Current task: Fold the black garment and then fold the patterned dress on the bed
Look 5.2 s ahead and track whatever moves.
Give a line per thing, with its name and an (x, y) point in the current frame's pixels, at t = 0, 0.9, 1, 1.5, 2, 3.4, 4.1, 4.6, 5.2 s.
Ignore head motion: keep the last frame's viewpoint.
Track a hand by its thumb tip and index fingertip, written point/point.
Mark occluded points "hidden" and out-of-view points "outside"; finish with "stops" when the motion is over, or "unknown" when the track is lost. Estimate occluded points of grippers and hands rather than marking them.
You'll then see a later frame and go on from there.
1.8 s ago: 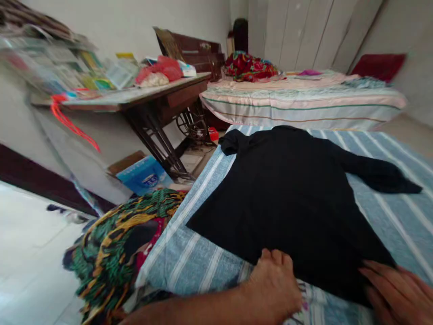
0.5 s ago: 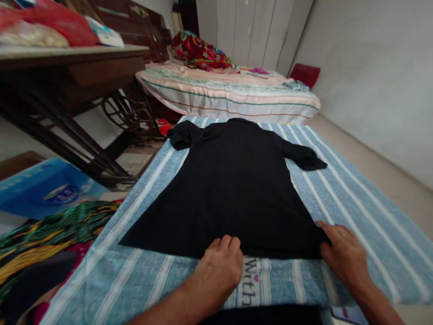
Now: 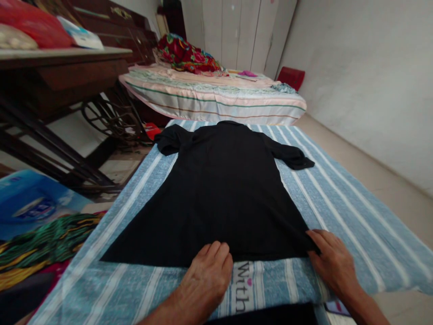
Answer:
left hand: (226, 267)/(230, 263) (221, 261)/(231, 262) (222, 265)/(233, 264) (225, 264)/(227, 273) (223, 263)/(224, 274) (170, 220)/(164, 203) (199, 171)/(190, 164) (200, 159)/(192, 153) (257, 161)/(253, 156)
right hand: (312, 245)/(306, 234) (328, 247)/(317, 236) (330, 248)/(318, 236) (324, 250)/(313, 232) (320, 253)/(310, 240) (225, 279)/(213, 261) unknown

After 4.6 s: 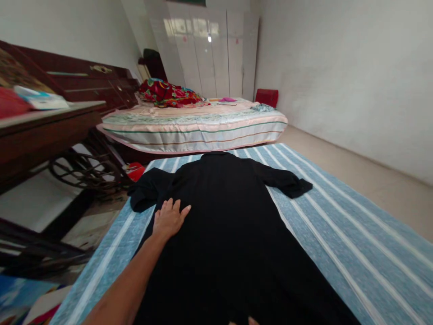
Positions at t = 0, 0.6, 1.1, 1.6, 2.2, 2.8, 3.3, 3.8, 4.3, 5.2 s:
black shirt dress: (218, 227) (218, 227) (218, 227) (215, 213) (214, 209) (213, 209) (214, 209) (213, 209) (215, 215) (215, 225)
left hand: (187, 208)/(178, 201) (253, 200)/(248, 192) (231, 183)/(220, 179) stops

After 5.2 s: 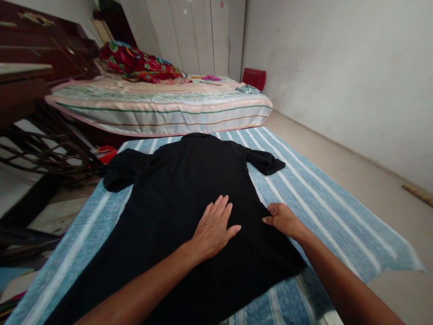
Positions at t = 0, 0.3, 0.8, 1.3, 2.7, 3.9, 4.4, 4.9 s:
black shirt dress: (192, 200) (192, 202) (191, 200) (191, 200) (200, 208) stops
left hand: (239, 226)/(233, 205) (250, 257)/(245, 223) (250, 259)/(248, 226) (261, 275)/(263, 243) (274, 307)/(280, 269) (151, 242)/(136, 231) (157, 215)/(144, 205) (187, 178)/(181, 173)
right hand: (265, 220)/(270, 220) (268, 217)/(267, 216) (280, 234)/(284, 237) (282, 239)/(289, 235) (262, 271)/(260, 242) (263, 274)/(262, 241) (259, 266)/(258, 239) unknown

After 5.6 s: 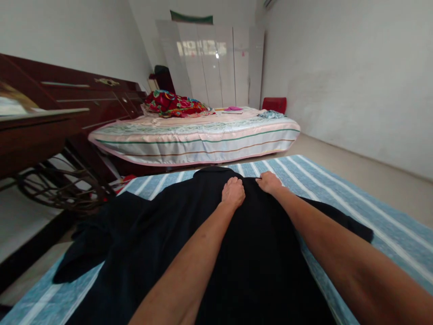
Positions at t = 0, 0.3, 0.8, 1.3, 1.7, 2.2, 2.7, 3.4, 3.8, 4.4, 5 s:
left hand: (243, 187)/(242, 186) (244, 188)/(243, 185) (245, 188)/(244, 184) (246, 187)/(244, 185) (245, 187)/(244, 184) (244, 184)/(243, 180) (242, 194)/(234, 187) (239, 192)/(232, 187) (244, 251)/(240, 231) outside unknown
right hand: (258, 179)/(261, 179) (265, 179)/(265, 179) (251, 186)/(245, 181) (250, 183)/(252, 182) (247, 189)/(249, 183) (246, 186)/(248, 181) (248, 199)/(251, 189) (256, 196)/(257, 186) outside/(321, 276) outside outside

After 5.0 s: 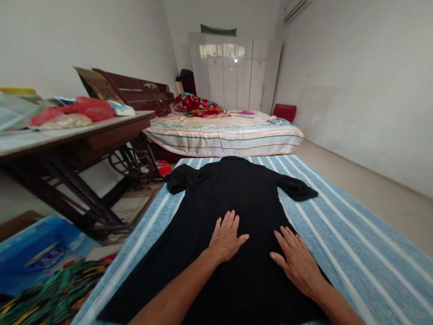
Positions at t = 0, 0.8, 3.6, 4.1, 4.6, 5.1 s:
black shirt dress: (229, 227) (229, 227) (223, 215) (223, 215) (222, 214) (222, 211)
right hand: (272, 253)/(275, 233) (303, 268)/(308, 256) (250, 297)/(241, 284) outside/(233, 295) (247, 312)/(245, 302) (258, 316)/(253, 271)

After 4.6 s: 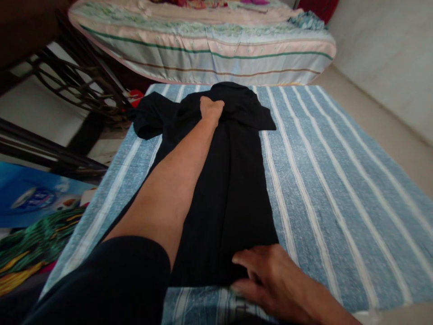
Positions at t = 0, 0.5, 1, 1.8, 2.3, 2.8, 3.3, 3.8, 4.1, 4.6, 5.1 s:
black shirt dress: (211, 162) (208, 169) (208, 169) (202, 152) (203, 149) (202, 144) (203, 144) (206, 141) stops
left hand: (222, 104)/(214, 97) (251, 189)/(258, 178) (253, 192)/(251, 175) (257, 157)/(247, 142) (257, 159)/(247, 143) (256, 157)/(247, 141) (252, 157)/(244, 141) (240, 105)/(237, 104) (235, 99)/(232, 101) (231, 105)/(230, 100) (251, 102)/(247, 98)
right hand: (239, 282)/(237, 266) (250, 272)/(247, 234) (243, 247)/(241, 224) (255, 123)/(260, 117) (245, 90)/(246, 88) (229, 116)/(228, 118) (237, 123)/(236, 127) (237, 122)/(235, 125) stops

